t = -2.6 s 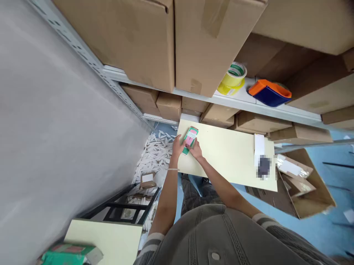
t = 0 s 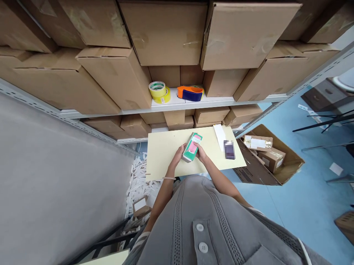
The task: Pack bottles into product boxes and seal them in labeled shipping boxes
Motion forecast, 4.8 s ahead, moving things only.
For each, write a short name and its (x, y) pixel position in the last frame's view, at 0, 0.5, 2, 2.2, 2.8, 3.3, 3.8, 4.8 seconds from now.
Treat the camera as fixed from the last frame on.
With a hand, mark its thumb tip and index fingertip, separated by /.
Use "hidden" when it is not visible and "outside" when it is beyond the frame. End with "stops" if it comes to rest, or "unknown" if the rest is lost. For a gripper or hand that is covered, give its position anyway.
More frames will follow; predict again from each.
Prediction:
green and white product box: (192, 147) (188, 151) (187, 149) (186, 150) (185, 150) stops
left hand: (183, 145)/(186, 144) (191, 157)/(185, 143) (183, 146)/(183, 141) (182, 145)/(182, 143) (181, 146)/(182, 146) (181, 146)/(183, 146) (180, 146)/(183, 145) (177, 148)/(180, 145)
right hand: (194, 143)/(192, 146) (188, 152)/(186, 154) (188, 156)/(190, 146) (188, 155)/(190, 144) (187, 154)/(187, 153) (186, 156)/(188, 142) (184, 153)/(186, 142) (184, 151)/(183, 141)

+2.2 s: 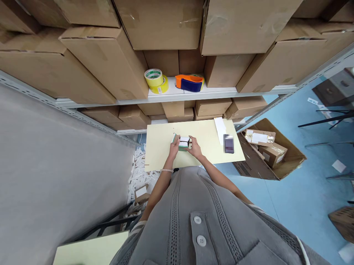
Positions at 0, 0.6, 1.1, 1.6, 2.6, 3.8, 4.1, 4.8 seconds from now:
pink bottle with silver cap: hidden (183, 144) (183, 142) (182, 142) (181, 141) (186, 140) (185, 135) (220, 130)
right hand: (185, 148)/(187, 137) (185, 147)/(184, 146) (183, 149)/(186, 134) (182, 146)/(184, 135) (182, 144)/(181, 134) (183, 144)/(187, 135) (185, 135)/(189, 126) (204, 125)/(203, 124)

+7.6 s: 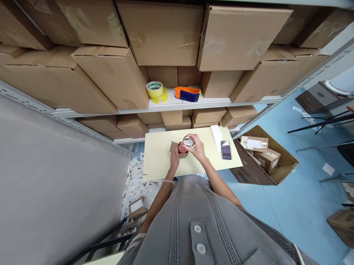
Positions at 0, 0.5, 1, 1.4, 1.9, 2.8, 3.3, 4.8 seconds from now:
left hand: (177, 147)/(179, 145) (177, 148)/(180, 146) (177, 148)/(181, 146) (177, 149)/(181, 147) (177, 147)/(164, 143) (182, 151)/(177, 143) (182, 150)/(177, 142) (186, 152)/(184, 144)
right hand: (184, 146)/(187, 137) (183, 154)/(183, 145) (188, 145)/(184, 145) (188, 146)/(184, 146) (185, 150)/(184, 145) (185, 152)/(181, 145) (184, 158)/(181, 146) (189, 152)/(187, 143)

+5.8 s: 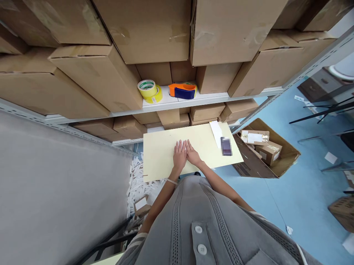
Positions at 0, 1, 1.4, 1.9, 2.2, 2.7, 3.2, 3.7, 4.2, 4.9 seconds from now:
green and white product box: (185, 148) (160, 146) stops
left hand: (185, 150)/(184, 142) (153, 147)/(151, 138) (158, 150)/(158, 139) (154, 152)/(155, 139) (148, 180)/(136, 175) outside unknown
right hand: (187, 153)/(185, 141) (158, 145)/(151, 135) (163, 146)/(157, 137) (165, 147)/(158, 137) (178, 155)/(171, 145) (156, 224)/(138, 222) outside unknown

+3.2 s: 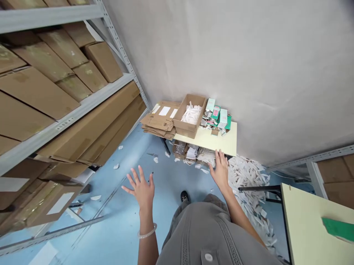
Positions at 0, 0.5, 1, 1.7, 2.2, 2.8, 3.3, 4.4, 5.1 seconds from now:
brown shipping box with white labels: (164, 113) (164, 113) (164, 113) (159, 105) (169, 109) (197, 176) outside outside outside
left hand: (151, 175)/(140, 168) (146, 155)/(138, 149) (137, 128)/(133, 124) (138, 102)/(139, 98) (149, 95)/(153, 93) (189, 149)/(194, 148) (292, 238)/(291, 235) outside outside
right hand: (211, 163)/(217, 151) (179, 136)/(182, 125) (151, 126)/(149, 115) (154, 113)/(153, 105) (160, 106)/(167, 111) (193, 205)/(199, 208) outside outside outside

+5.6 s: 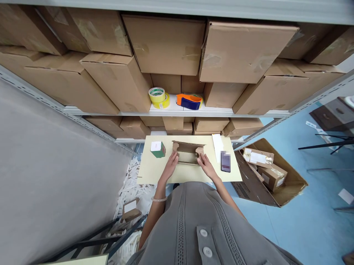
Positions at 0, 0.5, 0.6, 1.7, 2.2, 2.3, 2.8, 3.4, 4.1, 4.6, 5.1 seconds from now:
orange and blue tape dispenser: (189, 102) (189, 102) (189, 102) (189, 102) (189, 102) (189, 102) (189, 102) (188, 101) (198, 140) (200, 149) (197, 151)
left hand: (179, 157)/(178, 152) (182, 157)/(178, 152) (181, 154)/(177, 149) (177, 158)/(175, 150) (178, 160)/(178, 152) (178, 160)/(178, 152) (190, 165)/(188, 153) (186, 162)/(186, 151) (183, 164)/(186, 153) (187, 153)/(190, 151) (188, 152)/(188, 152)
right hand: (197, 159)/(200, 153) (195, 162)/(198, 154) (196, 158)/(198, 153) (201, 161)/(200, 151) (198, 157)/(204, 147) (198, 157)/(204, 147) (198, 157)/(203, 149) (189, 102)/(191, 99) (200, 127)/(205, 137) (203, 139)/(208, 148) (201, 141)/(205, 151)

